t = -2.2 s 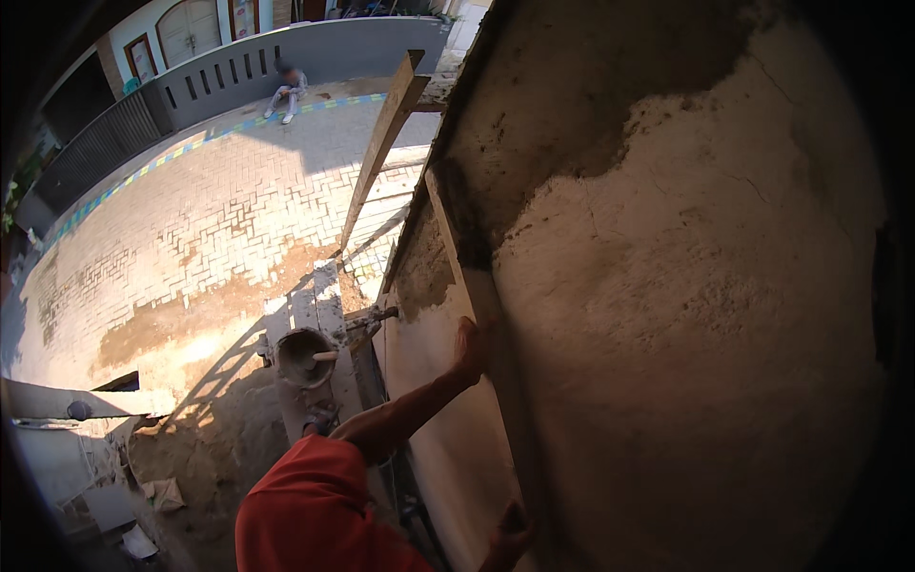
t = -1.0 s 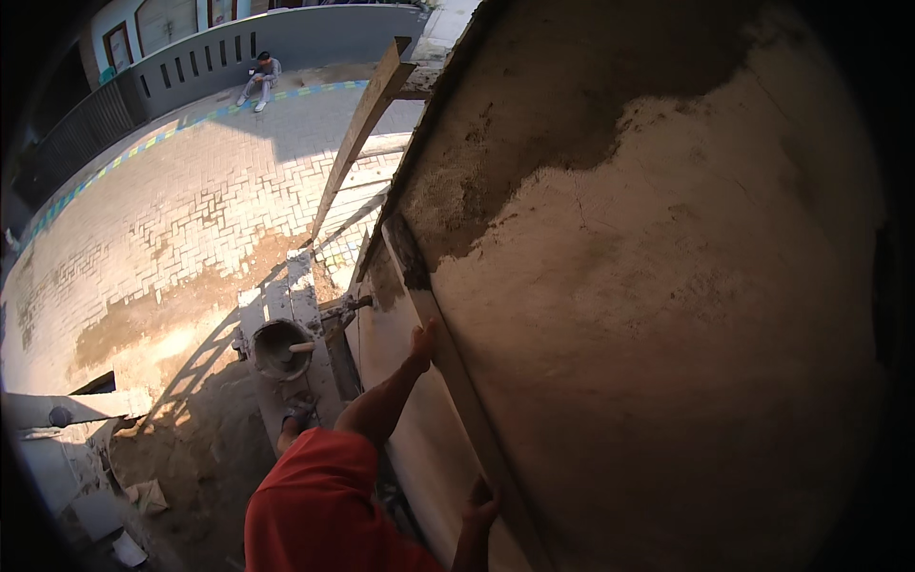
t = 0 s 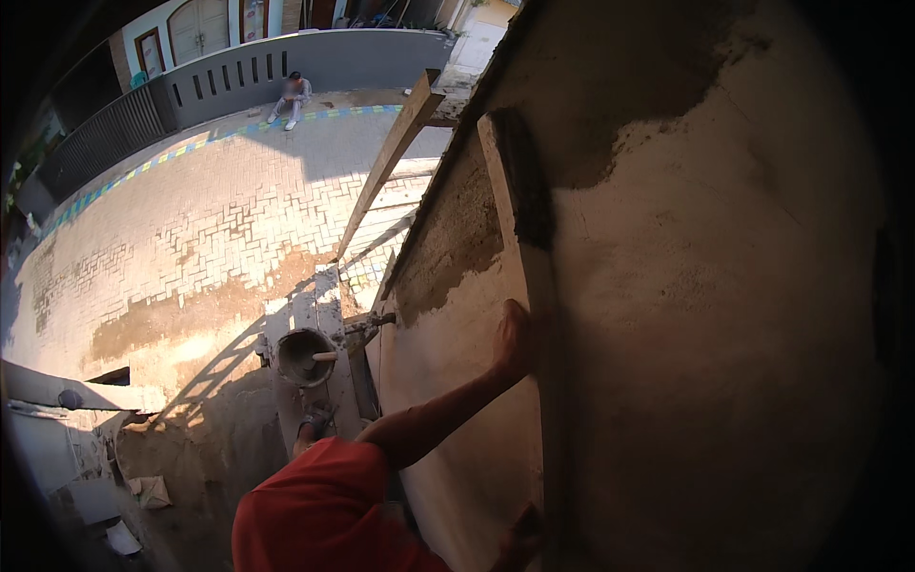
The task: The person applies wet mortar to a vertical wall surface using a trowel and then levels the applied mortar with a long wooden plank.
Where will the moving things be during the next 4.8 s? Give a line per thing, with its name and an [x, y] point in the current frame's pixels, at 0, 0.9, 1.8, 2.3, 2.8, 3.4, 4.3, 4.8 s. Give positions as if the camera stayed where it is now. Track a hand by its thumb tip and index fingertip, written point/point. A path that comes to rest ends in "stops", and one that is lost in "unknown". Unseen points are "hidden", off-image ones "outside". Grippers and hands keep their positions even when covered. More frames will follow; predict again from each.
long wooden plank: [548, 350] [468, 396] [530, 336] [583, 331] [628, 381] [448, 435] [262, 431] [263, 380]
left hand: [549, 315]/[522, 319] [451, 339]/[450, 348] [531, 280]/[510, 290] [591, 278]/[557, 277] [637, 381]/[604, 355] [414, 371]/[430, 369] [150, 431]/[154, 386] [182, 380]/[196, 362]
right hand: [527, 509]/[531, 508] [512, 500]/[512, 490] [527, 491]/[531, 487] [574, 515]/[562, 505] [587, 564]/[580, 558] outside [192, 494]/[150, 454] [305, 415]/[305, 347]

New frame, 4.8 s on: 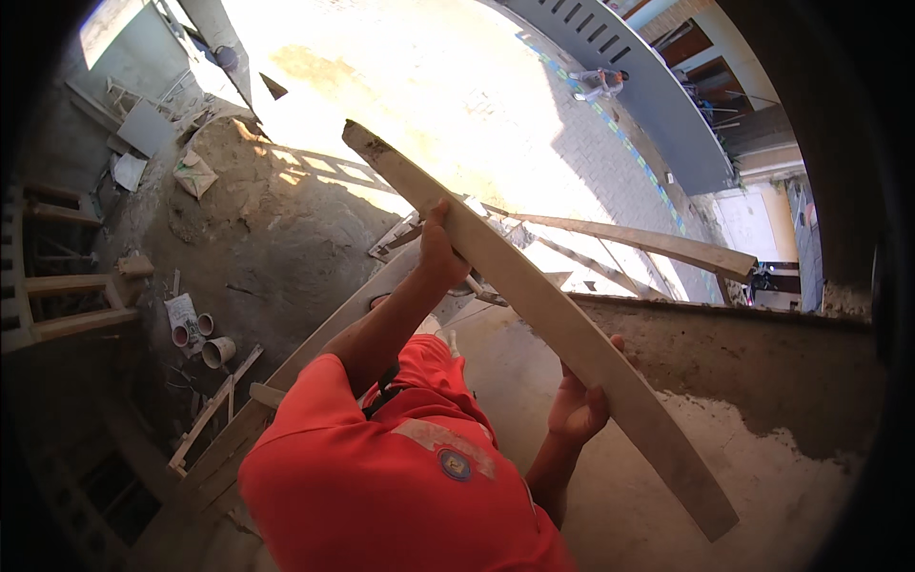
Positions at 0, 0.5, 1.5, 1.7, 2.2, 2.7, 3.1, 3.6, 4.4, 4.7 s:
long wooden plank: [555, 315] [577, 469] outside outside [317, 543] [328, 523] [334, 514] [340, 524] hidden hidden
left hand: [445, 202]/[467, 205] [544, 392]/[527, 412] [475, 318]/[471, 315] [479, 288]/[470, 277] [515, 296]/[509, 286] [490, 297]/[483, 286] [480, 300]/[471, 292] [457, 301]/[449, 293] [392, 270]/[385, 272] [408, 264]/[401, 267]
right hand: [595, 388]/[631, 354] outside/[644, 559] outside outside [328, 523]/[320, 527] [328, 514]/[318, 520] [343, 530]/[329, 534] [344, 519]/[333, 521] [452, 480]/[455, 483] [448, 466]/[452, 467]

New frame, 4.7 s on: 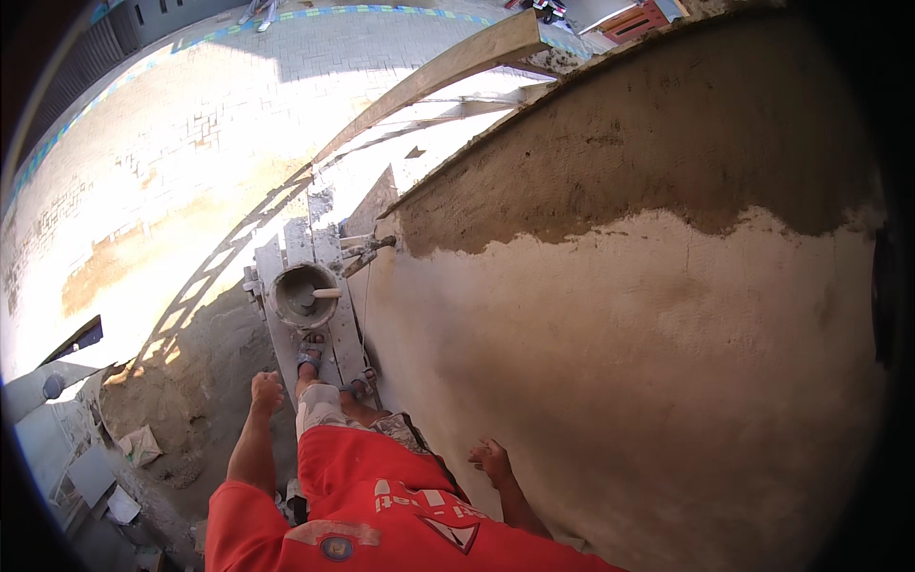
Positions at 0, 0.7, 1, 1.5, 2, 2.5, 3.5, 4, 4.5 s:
round mortar bucket: [305, 296] [305, 296] [303, 297] [327, 311] [359, 313] [392, 302] [437, 319] [413, 299] [317, 300]
wooden-handled trowel: [317, 293] [317, 293] [317, 293] [349, 326] [415, 302] [401, 306] [436, 329] [449, 313] [462, 371]
left hand: [276, 373]/[277, 377] [311, 320]/[308, 327] [309, 323]/[306, 321] [311, 346]/[307, 338] [329, 347]/[317, 319] [348, 328]/[339, 287] [380, 329]/[369, 279] [353, 320]/[348, 271] [275, 328]/[266, 288]
right hand: [475, 451]/[480, 441] [461, 472]/[466, 470] [451, 448]/[457, 445] [366, 337]/[367, 321] [425, 335]/[426, 318] [421, 342]/[417, 317] [450, 366]/[456, 341] [481, 362]/[494, 340] [556, 430]/[554, 383]

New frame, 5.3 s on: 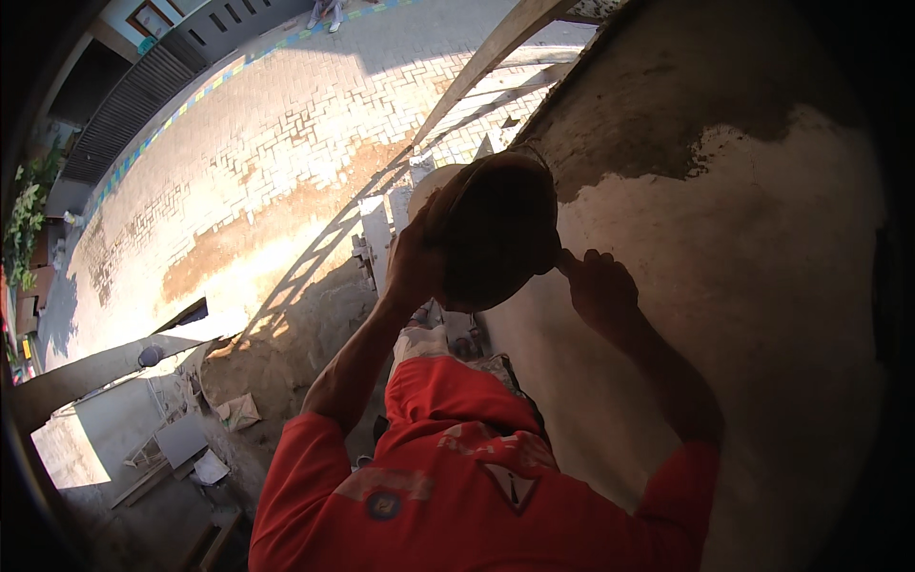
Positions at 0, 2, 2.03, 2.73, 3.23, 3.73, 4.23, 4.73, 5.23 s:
round mortar bucket: [489, 232] [415, 235] [419, 235] [543, 234] [530, 246] [527, 225] [444, 222] [471, 245] [552, 253]
wooden-handled trowel: [550, 253] [776, 160] [758, 174] [566, 270] [567, 294] [584, 265] [655, 256] hidden [646, 290]
left hand: [440, 245]/[438, 193] [373, 266]/[366, 230] [376, 265]/[369, 231] [492, 232]/[497, 176] [477, 251]/[481, 198] [472, 237]/[465, 192] [410, 239]/[405, 195] [420, 258]/[413, 234] [503, 250]/[515, 203]
right hand: [578, 279]/[570, 261] [787, 220]/[792, 193] [772, 230]/[778, 200] [581, 291]/[570, 271] [566, 315]/[572, 289] [604, 307]/[612, 279] [728, 360]/[760, 295] unknown

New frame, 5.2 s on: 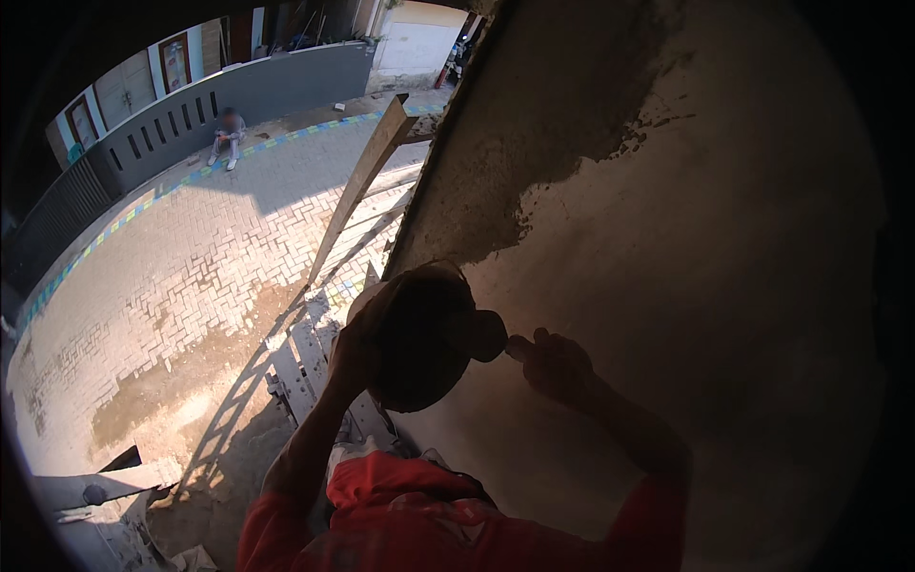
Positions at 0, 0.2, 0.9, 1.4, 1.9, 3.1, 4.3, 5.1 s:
round mortar bucket: [415, 336] [438, 326] [427, 328] [407, 315] [376, 333] [452, 329] [387, 317] [393, 338]
wooden-handled trowel: [500, 340] [494, 334] [472, 360] [504, 272] [654, 53] [472, 360] [547, 173] [562, 305]
left hand: [375, 342]/[378, 305] [392, 325]/[406, 281] [382, 324]/[389, 286] [356, 323]/[351, 289] [353, 346]/[347, 313] [404, 317]/[419, 270] [347, 324]/[340, 291] [358, 339]/[355, 309]
right hand: [537, 361]/[526, 348] [520, 350]/[510, 342] [474, 380]/[476, 359] [547, 317]/[560, 273] [751, 149]/[723, 113] [481, 380]/[477, 364] [680, 236]/[665, 153] [603, 333]/[600, 306]

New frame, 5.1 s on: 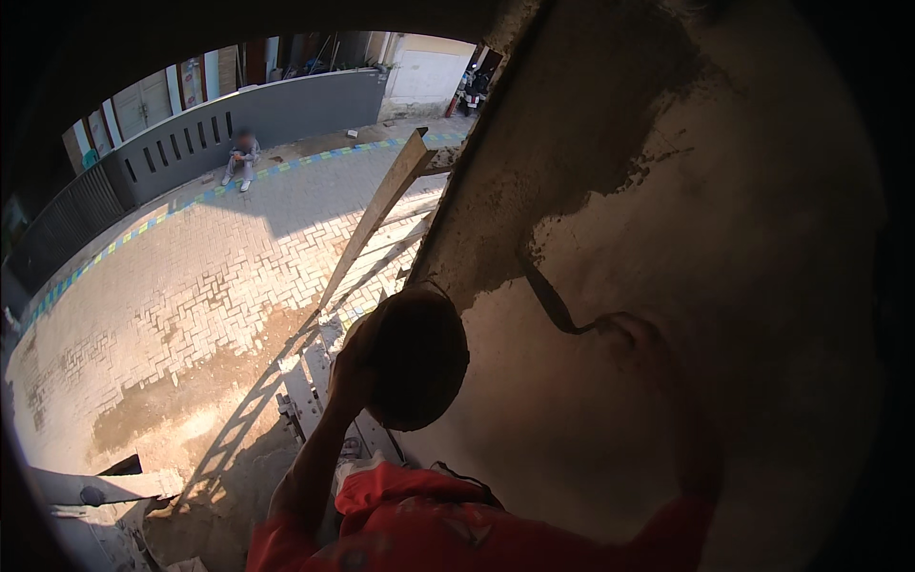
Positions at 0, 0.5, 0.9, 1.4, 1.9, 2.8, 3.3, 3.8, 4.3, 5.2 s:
long wooden plank: hidden hidden hidden hidden hidden hidden hidden [544, 534] [552, 565] outside
round mortar bucket: [410, 357] [443, 355] [423, 352] [403, 335] [332, 345] [373, 377] [349, 386] [336, 402] [376, 404] [376, 404]
wooden-handled trowel: [572, 323] [481, 375] [460, 395] [464, 361] [455, 335] [376, 372] [357, 384] [344, 394] [382, 397] [382, 397]
left hand: [376, 358]/[373, 329] [399, 357]/[411, 313] [384, 360]/[385, 320] [368, 354]/[360, 317] [304, 372]/[296, 344] [356, 416]/[348, 400] [345, 415]/[340, 412] [340, 427]/[332, 439] [380, 420]/[369, 407] [435, 482]/[441, 480]
right hand: [611, 349]/[608, 323] [497, 390]/[495, 383] [468, 412]/[463, 391] [479, 385]/[478, 361] [519, 341]/[509, 315] [414, 406]/[407, 383] [488, 525]/[493, 520] [478, 515]/[482, 512] [504, 568]/outside outside

